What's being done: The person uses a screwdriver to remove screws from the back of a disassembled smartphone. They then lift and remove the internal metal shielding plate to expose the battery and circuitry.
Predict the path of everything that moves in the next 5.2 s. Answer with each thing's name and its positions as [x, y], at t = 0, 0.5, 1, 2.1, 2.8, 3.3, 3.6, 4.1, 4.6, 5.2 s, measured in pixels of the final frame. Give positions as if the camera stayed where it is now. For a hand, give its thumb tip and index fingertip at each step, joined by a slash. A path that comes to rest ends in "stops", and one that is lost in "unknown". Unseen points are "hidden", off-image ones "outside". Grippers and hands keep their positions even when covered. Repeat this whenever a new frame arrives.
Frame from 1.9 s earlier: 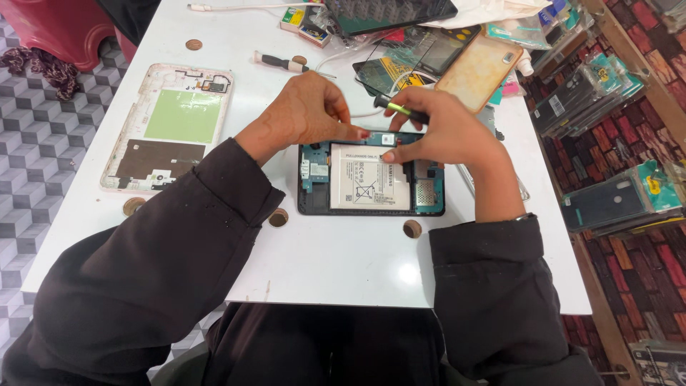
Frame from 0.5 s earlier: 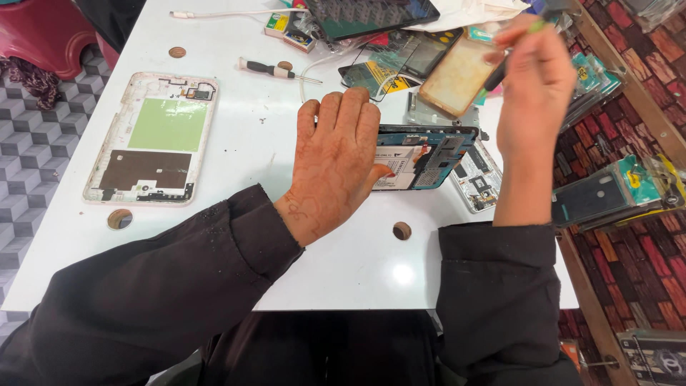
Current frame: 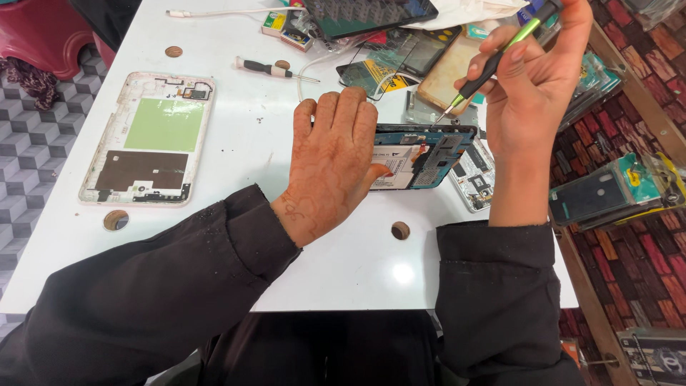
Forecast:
opened tablet with white battery: [394, 159] [395, 160] [394, 159] [364, 145] [365, 145] [365, 147] [367, 150] [369, 156] [362, 151] [376, 143]
green and black screwdriver: [493, 64] [481, 66] [467, 71] [454, 75] [426, 65] [567, 184] [463, 361] [341, 366] [400, 342] [434, 179]
blue circuit board with metal shields: [420, 139] [419, 142] [420, 143] [407, 175] [407, 170] [407, 171] [408, 177] [407, 176] [405, 178] [401, 144]
left hand: [385, 177]/[370, 114] [386, 179]/[370, 114] [388, 178]/[370, 112] [346, 175]/[375, 157] [349, 175]/[366, 166] [356, 171]/[367, 163] [361, 160]/[371, 159] [357, 157]/[374, 156] [358, 163]/[370, 161] [348, 146]/[361, 140]
right hand: [514, 46]/outside [499, 48]/outside [490, 39]/[499, 12] [480, 46]/[484, 11] [418, 72]/[418, 52] [542, 182]/[534, 186] [440, 336]/[435, 333] [336, 372]/[331, 366] [389, 334]/[383, 335] [409, 182]/[417, 172]

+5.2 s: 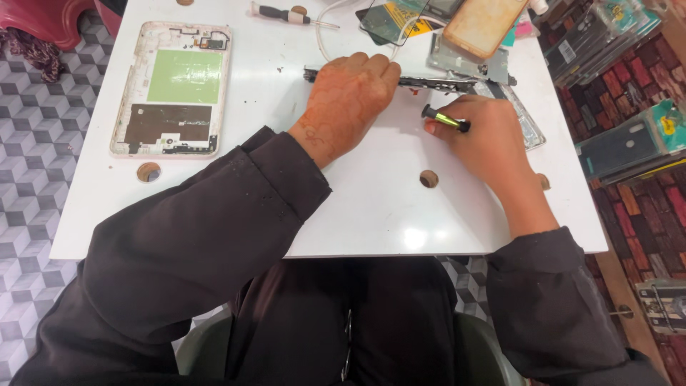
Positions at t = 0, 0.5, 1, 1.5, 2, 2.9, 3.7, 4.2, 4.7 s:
opened tablet with white battery: [399, 83] [389, 58] [389, 114] [383, 135] stops
green and black screwdriver: [454, 123] [462, 138] [600, 10] [413, 46] [416, 53] [429, 73] [467, 38] [513, 5] [501, 10]
blue circuit board with metal shields: [423, 85] [419, 56] [418, 73] [400, 93] [396, 99] [396, 99] [401, 68] [410, 22] outside
left hand: [368, 92]/[382, 84] [382, 57]/[397, 20] [397, 88]/[398, 62] [381, 104]/[377, 96] [370, 41]/[380, 48] [304, 34]/[304, 24] [283, 36]/[287, 30] [352, 45]/[353, 22] [330, 2]/outside
right hand: [429, 128]/[437, 118] [451, 140]/[453, 131] outside [394, 46]/[401, 50] [386, 50]/[392, 46] [406, 80]/[411, 70] [424, 64]/[431, 39] [457, 23]/outside [458, 2]/outside

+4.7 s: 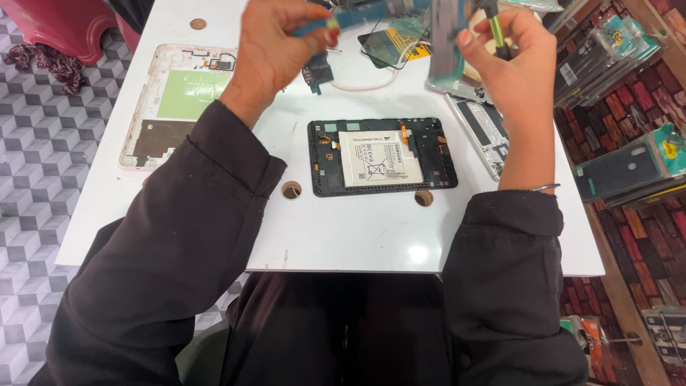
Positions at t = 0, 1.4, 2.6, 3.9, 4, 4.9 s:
opened tablet with white battery: [381, 158] [382, 158] [370, 141] stops
green and black screwdriver: [499, 41] [462, 114] [439, 84] [445, 105] [438, 109] [439, 73]
blue circuit board with metal shields: [402, 7] outside [382, 85] [380, 114] [382, 116] [382, 79]
left hand: [335, 33]/[336, 19] [305, 20]/[312, 23] [321, 63]/[325, 64] [309, 131]/[315, 110] [312, 131]/[317, 111] [317, 76]/[320, 65]
right hand: [457, 33]/[477, 30] [452, 145]/[455, 115] [415, 92]/[411, 84] [420, 131]/[422, 105] [415, 138]/[420, 106] [418, 77]/[424, 66]

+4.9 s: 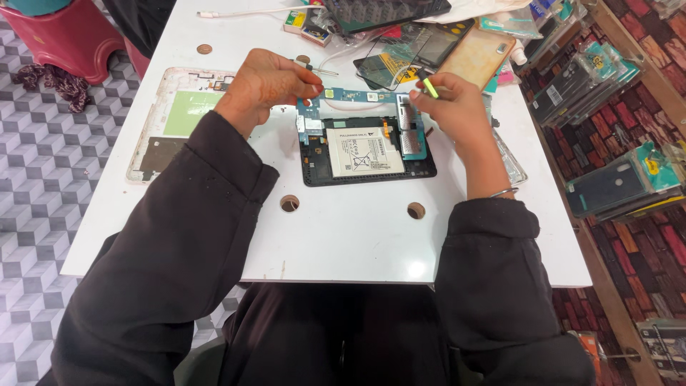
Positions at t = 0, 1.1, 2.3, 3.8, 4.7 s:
green and black screwdriver: [432, 92] [429, 115] [440, 115] hidden hidden
blue circuit board with metal shields: [378, 98] [380, 123] stops
left hand: [317, 94]/[319, 84] [311, 136]/[307, 115] [322, 134]/[313, 114] [316, 190]/[327, 126] [316, 192]/[326, 126]
right hand: [412, 95]/[418, 86] [410, 129]/[416, 115] [422, 124]/[432, 117] [397, 131]/[397, 118] [401, 155]/[394, 119]

